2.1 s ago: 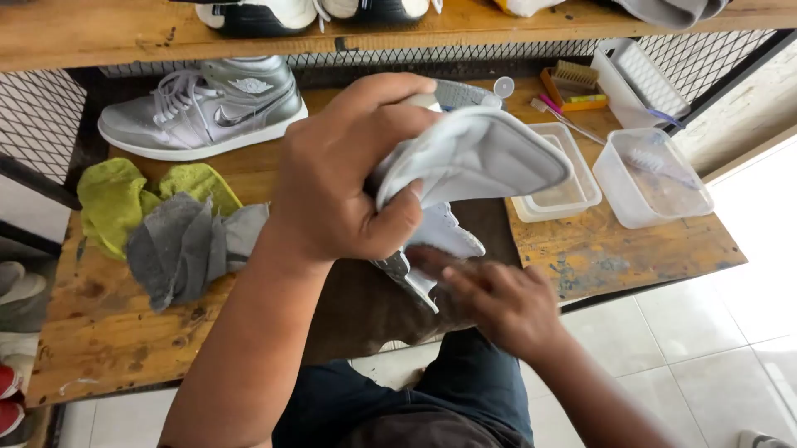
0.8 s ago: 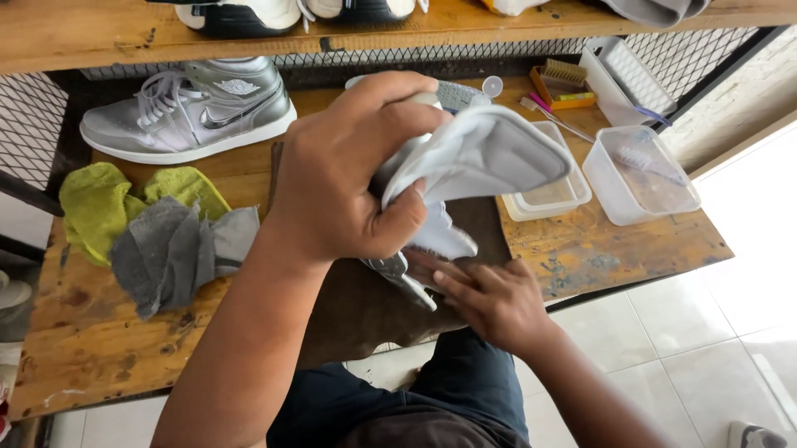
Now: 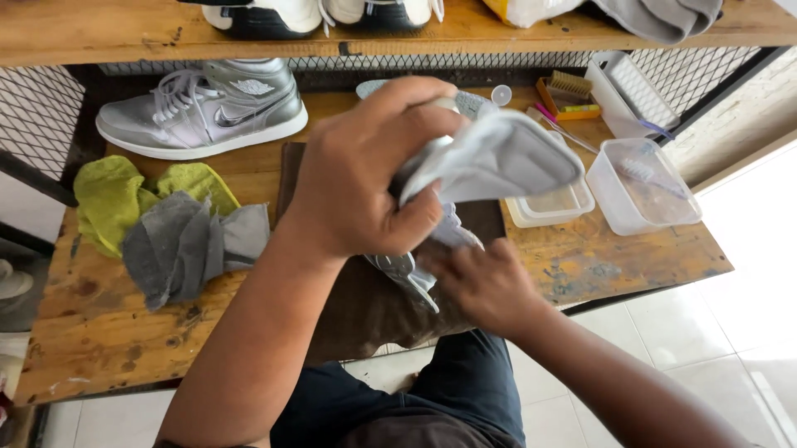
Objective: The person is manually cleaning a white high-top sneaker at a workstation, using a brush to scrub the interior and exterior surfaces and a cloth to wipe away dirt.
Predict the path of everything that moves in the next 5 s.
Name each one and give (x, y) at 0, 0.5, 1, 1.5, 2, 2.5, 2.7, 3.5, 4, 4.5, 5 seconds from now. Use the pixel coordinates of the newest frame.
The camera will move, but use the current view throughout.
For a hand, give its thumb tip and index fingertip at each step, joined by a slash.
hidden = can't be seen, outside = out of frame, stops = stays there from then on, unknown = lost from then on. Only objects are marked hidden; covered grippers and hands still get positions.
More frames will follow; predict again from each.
unlaced silver-white high-top sneaker: (448, 193) (440, 187) (447, 190) (441, 190) (448, 192) (440, 192) (438, 190) (439, 184) (386, 204) (338, 212) (270, 225)
brown wooden shoe brush: (438, 259) (446, 227) (455, 231) (441, 251) (446, 261) (446, 257) (470, 243) (450, 258) (512, 269) (474, 236) (454, 244)
left hand: (435, 188)/(456, 132) (430, 179)/(448, 128) (436, 185)/(459, 130) (432, 187)/(456, 130) (436, 189)/(460, 135) (432, 185)/(451, 127) (423, 181)/(449, 128) (430, 181)/(453, 124) (355, 174)/(332, 101) (292, 185)/(261, 121) (198, 209)/(148, 167)
right hand: (447, 277)/(422, 255) (453, 241)/(434, 223) (456, 241)/(442, 227) (446, 270)/(443, 266) (461, 283)/(443, 272) (465, 282)/(456, 274) (494, 265)/(475, 252) (465, 289)/(461, 268) (528, 292)/(544, 275) (464, 213)/(493, 215) (447, 224)/(452, 201)

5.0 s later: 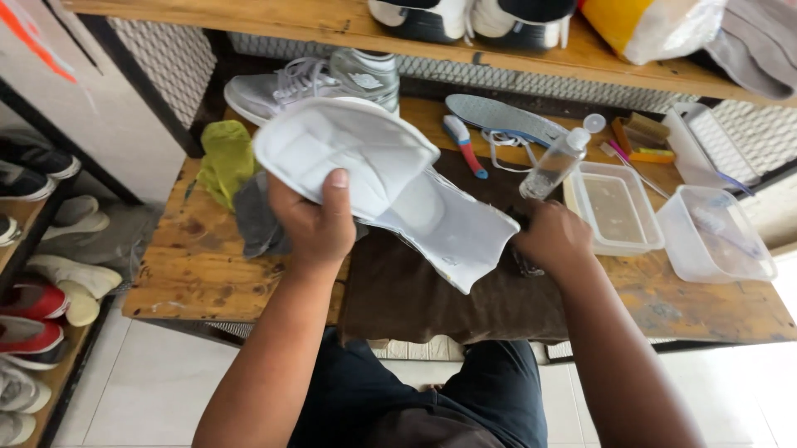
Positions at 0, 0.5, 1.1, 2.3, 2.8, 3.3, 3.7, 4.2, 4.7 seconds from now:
unlaced silver-white high-top sneaker: (392, 199) (352, 177) (366, 176) (457, 162) (433, 187) (426, 189) (430, 199) (433, 213) (421, 220)
gray cloth: (258, 218) (258, 218) (348, 224) (450, 245) (425, 270) (437, 280) (430, 335) (418, 354) (414, 290)
left hand: (342, 173)/(306, 131) (287, 155)/(248, 124) (295, 155)/(250, 110) (445, 138)/(412, 103) (424, 165)/(398, 118) (417, 163)/(392, 119) (425, 173)/(406, 121) (408, 200)/(391, 136) (392, 209)/(376, 136)
right hand: (516, 236)/(522, 217) (342, 321)/(341, 293) (307, 248)/(306, 244) (474, 290)/(497, 252) (439, 300)/(446, 230) (437, 304)/(449, 241) (413, 267)/(417, 282) (408, 298)/(395, 277) (424, 336)/(399, 314)

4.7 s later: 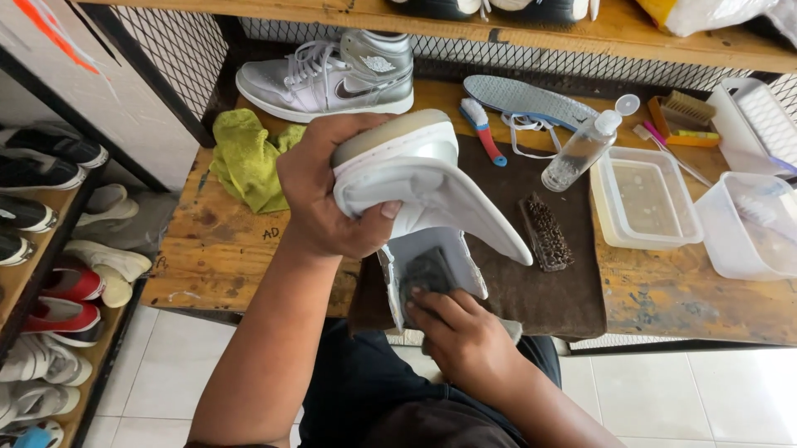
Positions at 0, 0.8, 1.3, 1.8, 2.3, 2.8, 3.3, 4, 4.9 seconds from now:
unlaced silver-white high-top sneaker: (426, 214) (439, 210) (447, 212) (464, 218) (472, 217) (470, 215) (498, 210) (516, 203) (511, 196)
gray cloth: (428, 280) (430, 261) (439, 325) (440, 323) (437, 332) (449, 359) (449, 335) (527, 253) (482, 300)
left hand: (393, 203)/(377, 122) (421, 198)/(408, 124) (437, 200)/(425, 125) (457, 192)/(443, 123) (463, 199)/(461, 128) (466, 190)/(459, 125) (490, 198)/(495, 127) (527, 189)/(512, 121) (518, 175)/(502, 110)
right hand: (435, 330)/(409, 308) (420, 286)/(415, 270) (429, 281)/(429, 283) (470, 359)/(431, 333) (426, 280)/(417, 272) (478, 367)/(439, 358) (432, 286)/(433, 288) (465, 261)/(465, 265) (504, 293)/(470, 266)

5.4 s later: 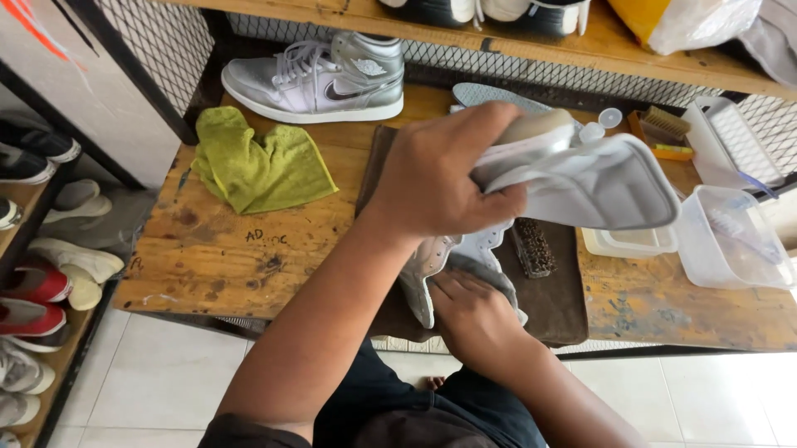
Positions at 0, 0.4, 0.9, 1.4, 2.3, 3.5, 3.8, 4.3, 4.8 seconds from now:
unlaced silver-white high-top sneaker: (523, 193) (505, 202) (529, 191) (497, 193) (451, 191) (453, 186) (457, 203) (407, 232) (257, 275)
gray cloth: (483, 280) (466, 330) (504, 263) (477, 310) (247, 211) (325, 270) stops
left hand: (535, 179)/(518, 128) (510, 170)/(492, 113) (534, 176)/(518, 120) (497, 154)/(480, 102) (451, 160)/(441, 100) (452, 145)/(432, 85) (472, 121)/(449, 72) (385, 105)/(389, 78) (179, 160)/(186, 164)
right hand: (439, 306)/(426, 292) (485, 343)/(451, 314) (446, 278)/(441, 274) (470, 356)/(445, 329) (263, 260)/(245, 216) (307, 360)/(302, 335) (448, 399)/(438, 377) (471, 352)/(468, 337) (332, 283)/(330, 237)

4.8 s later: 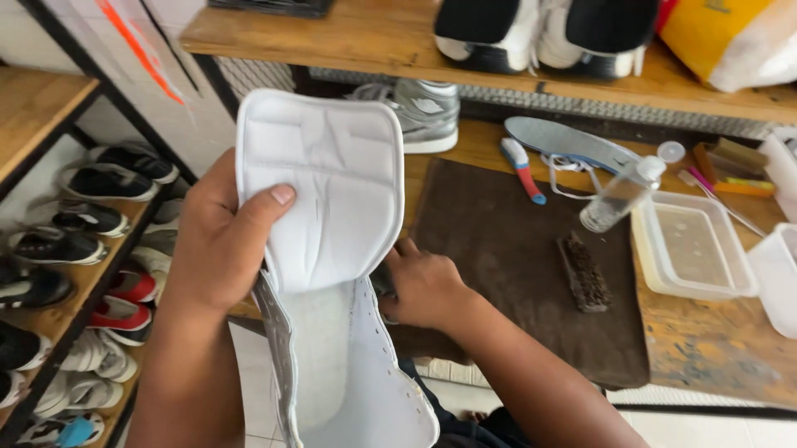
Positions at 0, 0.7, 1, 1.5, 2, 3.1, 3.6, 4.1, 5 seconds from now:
unlaced silver-white high-top sneaker: (330, 286) (261, 297) (367, 268) (487, 291) (491, 298) (480, 290) (464, 291) (475, 286) (501, 318)
gray cloth: (384, 284) (353, 274) (318, 245) stops
left hand: (280, 188)/(282, 191) (205, 205)/(211, 180) (340, 166)/(326, 161) (509, 173)/(484, 179) (519, 192)/(489, 184) (432, 191)/(436, 185) (408, 204)/(442, 186) (427, 210)/(452, 201) (582, 257)/(596, 238)
right hand: (385, 301)/(385, 258) (344, 280)/(362, 258) (485, 329)/(441, 305) outside/(554, 374) outside/(519, 378) (460, 440)/(478, 392) unknown

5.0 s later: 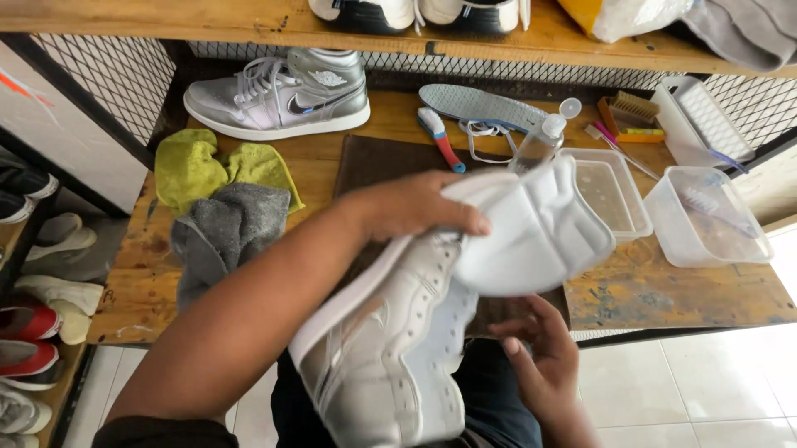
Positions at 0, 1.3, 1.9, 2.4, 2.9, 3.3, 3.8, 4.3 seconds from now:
unlaced silver-white high-top sneaker: (417, 299) (393, 251) (393, 250) (404, 251) (401, 247) stops
brown wooden shoe brush: (505, 234) (505, 234) (505, 234) (505, 234) (505, 234) (505, 234) (505, 234) (552, 230)
left hand: (484, 226)/(503, 202) (418, 154)/(430, 172) (424, 157)/(433, 172) (434, 165)/(423, 179) (430, 163)/(420, 180) (427, 162)/(417, 177) (432, 163)/(420, 178) (433, 165)/(420, 180)
right hand: (512, 337)/(525, 295) (464, 294)/(469, 277) (420, 296)/(420, 273) (413, 288)/(434, 296) (444, 271)/(444, 275) (530, 271)/(543, 276) (488, 238)/(520, 203) (527, 235)/(564, 186)

